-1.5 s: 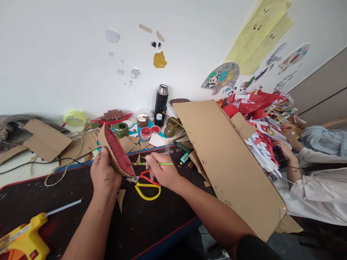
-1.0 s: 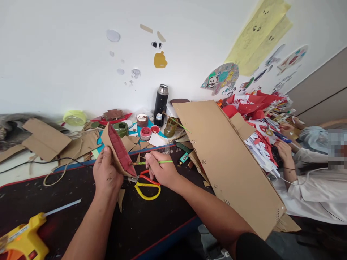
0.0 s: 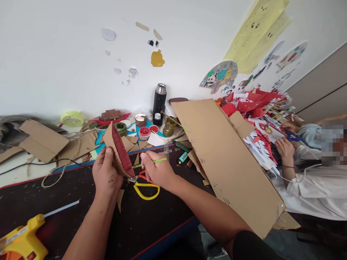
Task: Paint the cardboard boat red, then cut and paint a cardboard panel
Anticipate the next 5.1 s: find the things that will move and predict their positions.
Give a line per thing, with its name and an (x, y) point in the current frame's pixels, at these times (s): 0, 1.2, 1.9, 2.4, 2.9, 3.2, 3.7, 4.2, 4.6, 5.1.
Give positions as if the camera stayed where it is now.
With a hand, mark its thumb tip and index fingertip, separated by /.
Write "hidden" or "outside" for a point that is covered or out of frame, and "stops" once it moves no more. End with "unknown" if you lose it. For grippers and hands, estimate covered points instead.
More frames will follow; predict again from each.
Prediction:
cardboard boat with red interior: (118, 149) (115, 149) (116, 150) (118, 150) (114, 150) (111, 150) (110, 150) (114, 150) stops
thin green paintbrush: (147, 163) (149, 166) (153, 160) (154, 160) (151, 166) (154, 168) (154, 166) (150, 167) (148, 170) (153, 168)
left hand: (111, 146)/(111, 146) (107, 145)/(106, 148) (106, 146)/(106, 149) (110, 147)/(109, 147) (106, 146)/(106, 148) (103, 146)/(103, 148) (102, 146)/(101, 147) (108, 146)/(106, 149) stops
right hand: (141, 156)/(143, 169) (142, 156)/(145, 170) (147, 150)/(150, 163) (148, 151)/(150, 163) (144, 157)/(148, 170) (147, 159)/(151, 172) (148, 155)/(152, 169) (144, 156)/(148, 170) (142, 160)/(147, 173) (145, 159)/(149, 172)

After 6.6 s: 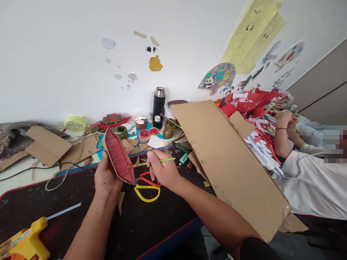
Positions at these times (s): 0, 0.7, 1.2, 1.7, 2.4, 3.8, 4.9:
cardboard boat with red interior: (118, 157) (122, 159) (127, 160) stops
thin green paintbrush: (153, 162) (154, 160) (151, 154) (156, 145) (155, 144) (153, 145) (154, 167)
left hand: (103, 151)/(113, 146) (110, 150)/(119, 148) (117, 150)/(127, 144) (119, 152)/(123, 143) (118, 150)/(123, 145) stops
right hand: (146, 153)/(148, 167) (148, 149)/(150, 163) (145, 143)/(146, 156) (149, 135)/(148, 148) (150, 132)/(149, 146) (149, 134)/(149, 148) (147, 157)/(150, 171)

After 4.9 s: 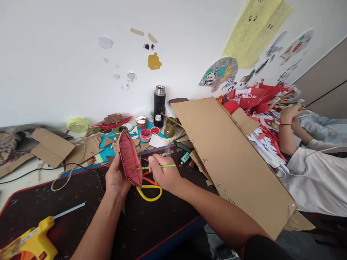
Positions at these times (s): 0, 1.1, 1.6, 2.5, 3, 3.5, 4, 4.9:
thin green paintbrush: (155, 168) (155, 165) (151, 160) (150, 167) (152, 170) (155, 169) (159, 162) (156, 144)
left hand: (118, 151)/(125, 147) (116, 151)/(122, 148) (118, 150)/(125, 144) (117, 151)/(123, 147) (116, 151)/(122, 146) (113, 151)/(120, 146) (114, 151)/(121, 147) (129, 150)/(131, 144)
right hand: (147, 158)/(151, 171) (148, 155)/(150, 169) (145, 150)/(146, 164) (145, 157)/(147, 171) (145, 160)/(147, 174) (148, 158)/(150, 172) (153, 150)/(155, 165) (151, 133)/(151, 147)

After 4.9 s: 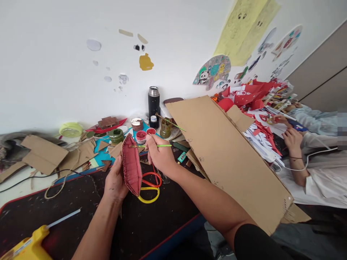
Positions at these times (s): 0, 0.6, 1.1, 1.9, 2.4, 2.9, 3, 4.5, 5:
cardboard boat with red interior: (131, 164) (129, 164) (127, 165) (125, 167) (124, 165) (119, 162) stops
thin green paintbrush: (151, 146) (153, 146) (148, 148) (143, 153) (143, 167) (153, 178) (154, 176) (152, 174) (153, 172)
left hand: (124, 152)/(126, 146) (121, 153)/(124, 149) (119, 153)/(124, 145) (120, 157)/(127, 148) (119, 155)/(126, 149) (105, 153)/(112, 151) (106, 153)/(111, 150) (111, 153)/(111, 149) (107, 153)/(109, 149)
right hand: (145, 135)/(146, 149) (146, 135)/(145, 148) (143, 138)/(142, 151) (134, 143)/(137, 157) (136, 158)/(138, 172) (142, 169)/(149, 183) (144, 167)/(150, 181) (145, 166)/(149, 178) (147, 163)/(150, 175)

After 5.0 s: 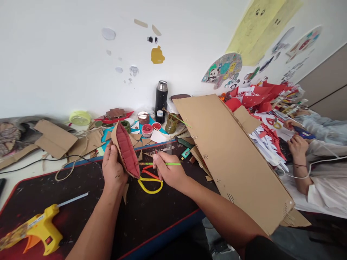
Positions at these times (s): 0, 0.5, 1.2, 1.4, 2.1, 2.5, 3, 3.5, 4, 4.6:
cardboard boat with red interior: (126, 149) (130, 152) (135, 154) (135, 154) (135, 153) (135, 153) (138, 156) (135, 156) stops
thin green paintbrush: (159, 164) (163, 147) (162, 142) (164, 141) (160, 141) (162, 142) (160, 140) (158, 143) (161, 137) (157, 136)
right hand: (154, 154)/(155, 167) (157, 135)/(156, 149) (156, 130)/(158, 144) (160, 128)/(159, 142) (157, 128)/(156, 143) (158, 129)/(157, 143) (155, 127)/(155, 142) (156, 130)/(155, 144) (156, 125)/(154, 139) (152, 124)/(152, 138)

